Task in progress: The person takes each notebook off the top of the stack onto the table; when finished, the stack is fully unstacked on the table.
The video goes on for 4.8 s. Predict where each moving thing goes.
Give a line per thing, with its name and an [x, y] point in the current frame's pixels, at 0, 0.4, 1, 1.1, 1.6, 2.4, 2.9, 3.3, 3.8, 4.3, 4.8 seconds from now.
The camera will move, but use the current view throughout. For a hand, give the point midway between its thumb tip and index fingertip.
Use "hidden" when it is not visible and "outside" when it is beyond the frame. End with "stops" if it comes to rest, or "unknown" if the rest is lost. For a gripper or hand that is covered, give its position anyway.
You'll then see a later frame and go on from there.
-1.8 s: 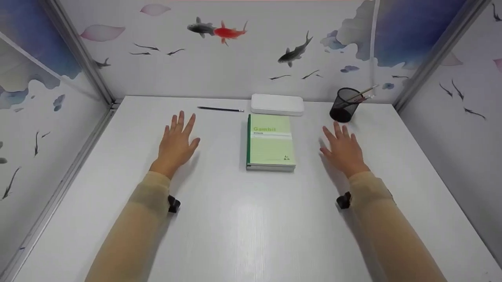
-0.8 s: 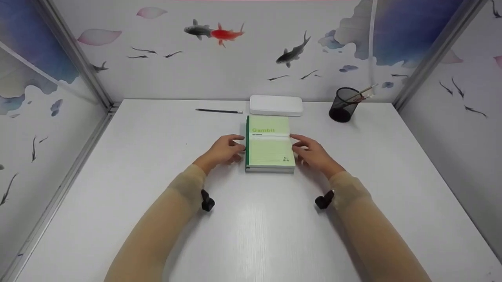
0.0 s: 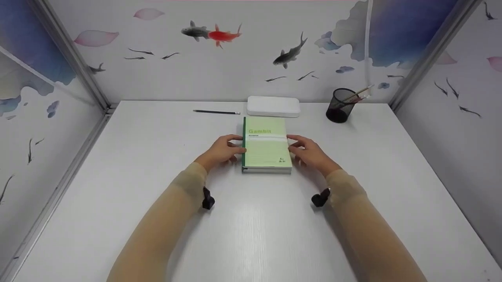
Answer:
green Gambit notebook: [266, 141] [263, 142] [257, 142] [256, 142] [245, 139] [193, 132] [163, 141] [151, 146] [144, 148] stops
left hand: [248, 145] [245, 147] [240, 147] [239, 147] [227, 145] [176, 141] [147, 147] [133, 151] [125, 153] [128, 159] [144, 149]

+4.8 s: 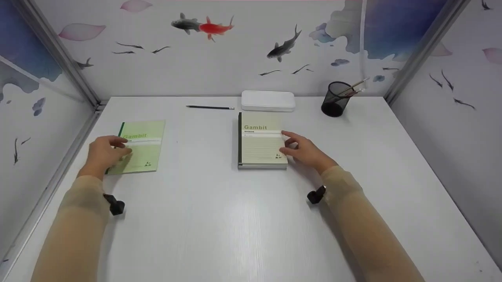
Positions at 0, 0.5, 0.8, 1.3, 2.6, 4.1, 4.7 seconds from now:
beige Gambit notebook: [262, 137] [262, 137] [262, 137] [262, 137] [260, 138] [235, 134] [200, 134]
left hand: [136, 147] [195, 143] [223, 146] [243, 144] [242, 144] [217, 140] [185, 141]

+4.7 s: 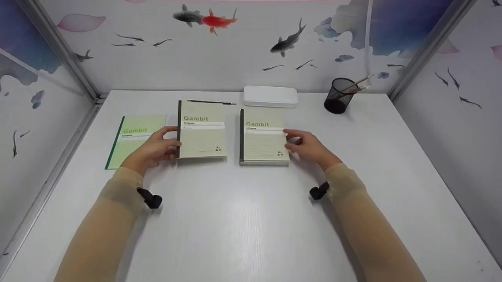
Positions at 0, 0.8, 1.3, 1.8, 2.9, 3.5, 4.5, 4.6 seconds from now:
beige Gambit notebook: [202, 129] [202, 138] stops
beige Gambit notebook: [264, 135] [264, 135] [264, 135] [264, 135] [264, 134] [266, 136] [278, 137] [281, 136]
left hand: [186, 136] [184, 145] [184, 149] [197, 141] [245, 141] stops
right hand: [288, 139] [288, 139] [288, 139] [287, 139] [286, 136] [287, 137] [302, 135] [305, 136]

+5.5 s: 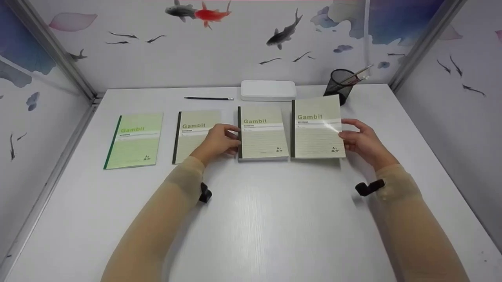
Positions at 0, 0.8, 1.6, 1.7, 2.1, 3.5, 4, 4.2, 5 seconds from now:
beige Gambit notebook: [263, 132] [263, 132] [263, 132] [263, 132] [263, 132] [266, 133] [274, 135] [281, 134] [346, 135]
right hand: [341, 128] [340, 134] [334, 136] [330, 136] [308, 134] [288, 131] [297, 128] [304, 129] [369, 132]

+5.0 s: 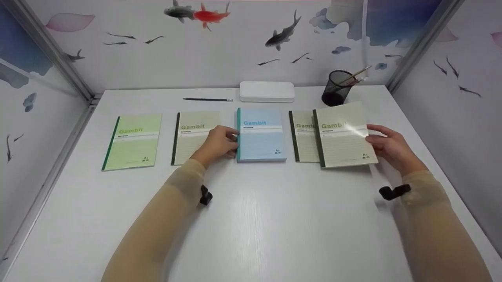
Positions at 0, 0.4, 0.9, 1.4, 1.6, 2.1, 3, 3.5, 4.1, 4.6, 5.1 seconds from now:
beige Gambit notebook: [344, 136] [364, 134] [367, 136] stops
blue Gambit notebook: [261, 134] [261, 134] [261, 134] [261, 134] [261, 134] [261, 134] [261, 134] [261, 134] [261, 133] [266, 133] [273, 140]
right hand: [367, 133] [385, 132] [390, 132] [387, 138] [385, 139] [353, 129] [286, 128] [282, 131] [283, 132] [288, 128] [296, 134]

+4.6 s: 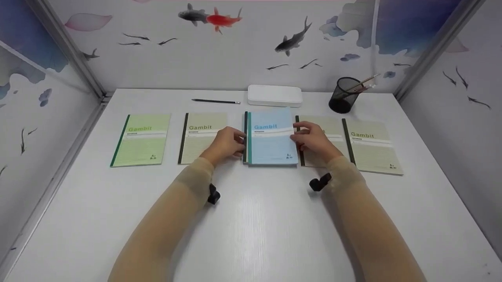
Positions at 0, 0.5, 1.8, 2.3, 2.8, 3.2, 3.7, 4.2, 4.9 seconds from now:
blue Gambit notebook: [272, 136] [279, 143] [274, 203] stops
right hand: [295, 132] [303, 138] [300, 196] [301, 201] [300, 194] [298, 158] [292, 135] stops

